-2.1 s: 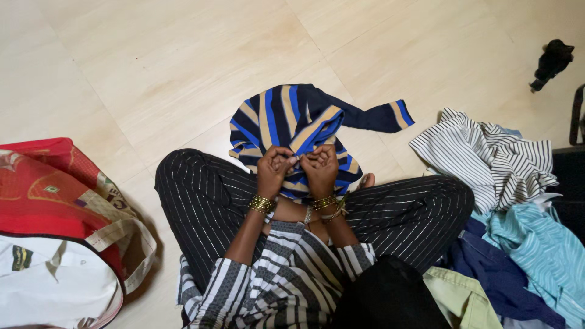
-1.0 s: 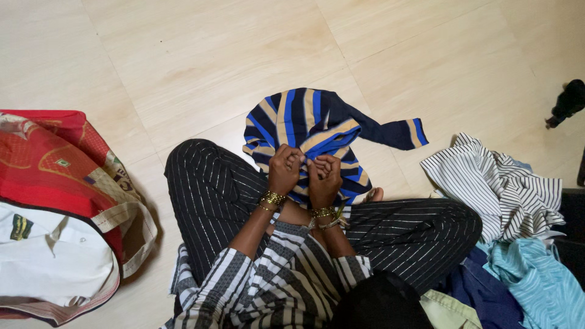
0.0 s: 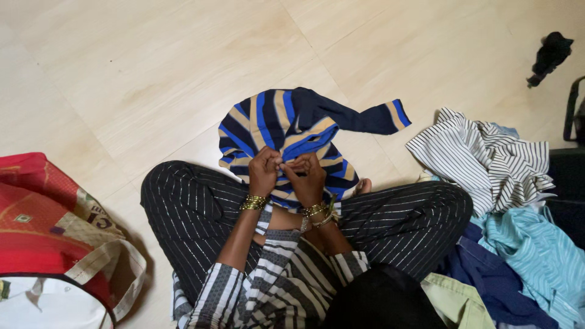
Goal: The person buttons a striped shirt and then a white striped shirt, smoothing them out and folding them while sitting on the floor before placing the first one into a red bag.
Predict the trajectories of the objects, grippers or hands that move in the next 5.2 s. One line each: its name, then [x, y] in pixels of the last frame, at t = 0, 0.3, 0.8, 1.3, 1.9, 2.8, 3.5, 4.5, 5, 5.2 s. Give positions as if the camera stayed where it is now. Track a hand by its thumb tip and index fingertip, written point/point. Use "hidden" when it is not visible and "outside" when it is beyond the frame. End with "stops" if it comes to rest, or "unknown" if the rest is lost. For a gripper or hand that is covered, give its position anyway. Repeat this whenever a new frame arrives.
navy shirt with blue and tan stripes: [288, 137] [285, 139] [271, 165] [315, 67] [309, 40] [302, 57] [296, 73] [301, 78] [297, 81] [301, 85]
left hand: [278, 155]/[279, 160] [275, 158]/[276, 160] [173, 179]/[126, 163] [224, 54]/[233, 43] [196, 76]/[194, 69] [243, 105]/[244, 86] [219, 151]/[233, 141] [283, 145]/[260, 96] [280, 151]/[258, 100] [280, 151]/[257, 102]
right hand: [283, 165]/[296, 161] [290, 162]/[301, 155] [298, 177]/[324, 137] [402, 79]/[410, 66] [387, 133]/[396, 127] [363, 118]/[363, 111] [436, 100]/[432, 96] [456, 97]/[449, 101] [391, 105]/[395, 102] [480, 115]/[481, 109]

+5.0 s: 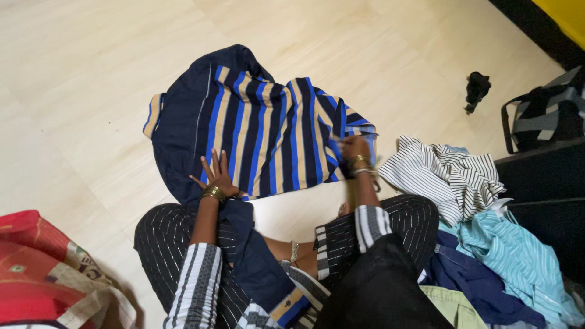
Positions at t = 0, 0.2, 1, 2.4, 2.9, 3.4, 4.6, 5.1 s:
navy shirt with blue and tan stripes: [256, 133] [259, 135] [252, 142] [255, 140] [255, 137] [259, 141] [259, 147] [252, 144]
left hand: [246, 196]/[221, 152] [246, 195]/[220, 153] [238, 152]/[221, 136] [237, 151]/[221, 135] [236, 150]/[221, 134] [240, 150]/[224, 133] [244, 155]/[235, 147] [219, 170]/[208, 159]
right hand: [339, 143]/[343, 141] [411, 143]/[410, 137] [310, 146]/[301, 138] [349, 113]/[355, 108] [314, 94]/[319, 85] [320, 95]/[332, 81] [295, 166]/[287, 148] [386, 103]/[383, 102]

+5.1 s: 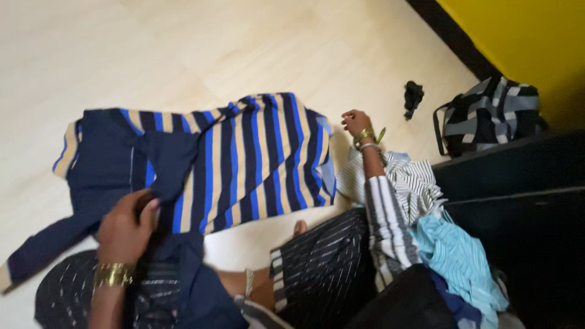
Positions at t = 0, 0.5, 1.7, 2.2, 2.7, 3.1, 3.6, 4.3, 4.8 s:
navy shirt with blue and tan stripes: [201, 169] [209, 166] [207, 170] [211, 168] [210, 188] [205, 182] [202, 166] [201, 166] [191, 167]
left hand: [161, 205]/[148, 191] [137, 196]/[142, 181] [69, 179]/[66, 166] [34, 166]/[43, 154] [83, 269]/[89, 239] [145, 161]/[117, 145] [119, 128]/[100, 120] [196, 145]/[171, 124] [186, 145]/[157, 128]
right hand: [344, 116]/[341, 115] [308, 117]/[313, 116] [323, 106]/[324, 99] [324, 88]/[322, 83] [345, 173]/[338, 171] [316, 131]/[315, 121] [322, 121]/[322, 117] [232, 142]/[244, 118] [356, 129]/[357, 132]

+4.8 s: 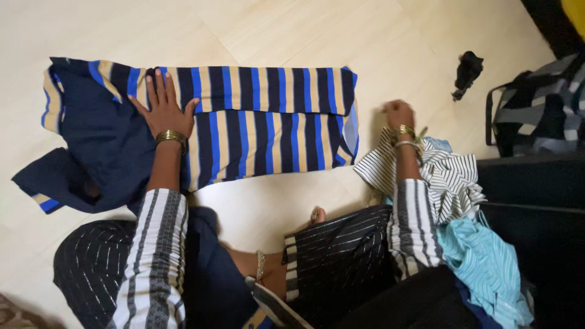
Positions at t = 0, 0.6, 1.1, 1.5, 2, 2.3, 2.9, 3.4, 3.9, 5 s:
navy shirt with blue and tan stripes: [201, 123] [203, 111] [194, 114] [201, 119] [198, 125] [205, 119] [198, 116] [196, 109] [197, 103] [198, 102]
left hand: [197, 98]/[166, 74] [181, 118]/[168, 92] [113, 186]/[74, 130] [53, 159]/[41, 169] [232, 161]/[227, 133] [157, 131]/[155, 103] [137, 93]/[115, 64] [103, 88]/[111, 84] [66, 70]/[86, 55] [81, 57]/[87, 56]
right hand: [385, 103]/[386, 106] [381, 113]/[383, 121] [326, 110]/[334, 83] [330, 116]/[337, 95] [227, 178]/[225, 155] [243, 159]/[243, 159] [341, 88]/[335, 93] [320, 65]/[314, 57] [368, 65]/[364, 61] [355, 71]/[362, 64]

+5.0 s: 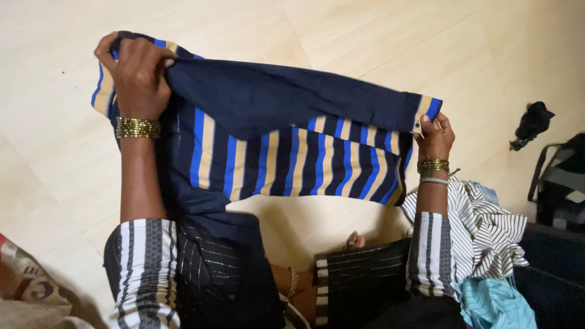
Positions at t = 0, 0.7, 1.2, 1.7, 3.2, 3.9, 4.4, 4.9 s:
navy shirt with blue and tan stripes: [261, 123] [259, 122] [252, 120] [254, 120] [260, 127] [270, 158] [281, 149] [270, 128]
left hand: [160, 63]/[168, 64] [272, 130]/[266, 80] [254, 126]/[259, 90] [240, 126]/[261, 99] [247, 307]/[241, 283] outside outside outside
right hand: [421, 119]/[429, 112] [348, 112]/[355, 92] [396, 100]/[399, 99] [418, 98]/[426, 90] [373, 199]/[397, 168] [400, 186]/[414, 176] [423, 155]/[425, 145] [423, 130]/[414, 127]

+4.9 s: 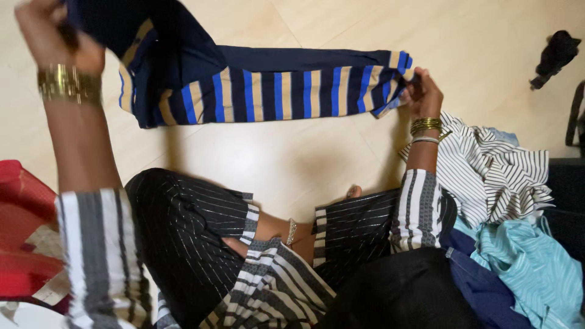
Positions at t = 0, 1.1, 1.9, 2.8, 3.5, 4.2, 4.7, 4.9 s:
navy shirt with blue and tan stripes: [265, 84] [263, 85] [252, 91] [267, 84] [257, 88] [258, 84] stops
left hand: [46, 1]/outside [222, 140]/[217, 139] [247, 164]/[266, 154] [150, 95]/[153, 84] [200, 100]/[201, 77] [237, 116]/[212, 73] stops
right hand: [426, 73]/[417, 72] [420, 106]/[424, 103] [299, 137]/[278, 130] [434, 86]/[445, 77] [407, 84]/[410, 72] [404, 102]/[413, 99] [416, 94]/[416, 94] [449, 90]/[449, 91]

